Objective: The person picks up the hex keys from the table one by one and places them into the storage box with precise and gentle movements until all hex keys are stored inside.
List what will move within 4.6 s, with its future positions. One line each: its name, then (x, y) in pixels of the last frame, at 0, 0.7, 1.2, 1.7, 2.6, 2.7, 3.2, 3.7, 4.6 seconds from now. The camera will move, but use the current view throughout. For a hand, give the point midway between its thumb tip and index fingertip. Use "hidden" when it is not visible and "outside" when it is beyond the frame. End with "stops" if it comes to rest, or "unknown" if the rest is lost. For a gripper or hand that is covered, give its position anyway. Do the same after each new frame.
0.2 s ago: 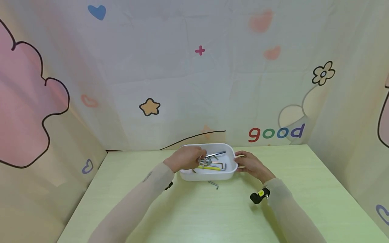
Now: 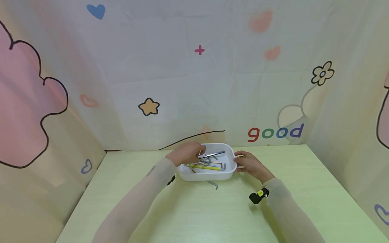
left hand: (201, 155) (199, 153) (201, 154) (205, 157) (217, 171) (218, 175) (221, 187) (219, 187) (212, 189)

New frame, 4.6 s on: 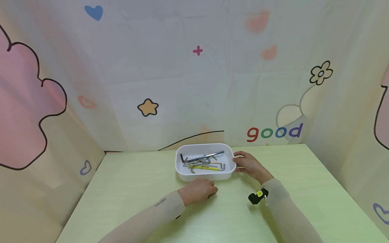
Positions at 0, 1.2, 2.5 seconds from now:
small silver hex key: hidden (208, 182) (193, 146)
left hand: (211, 190) (208, 178) (196, 151)

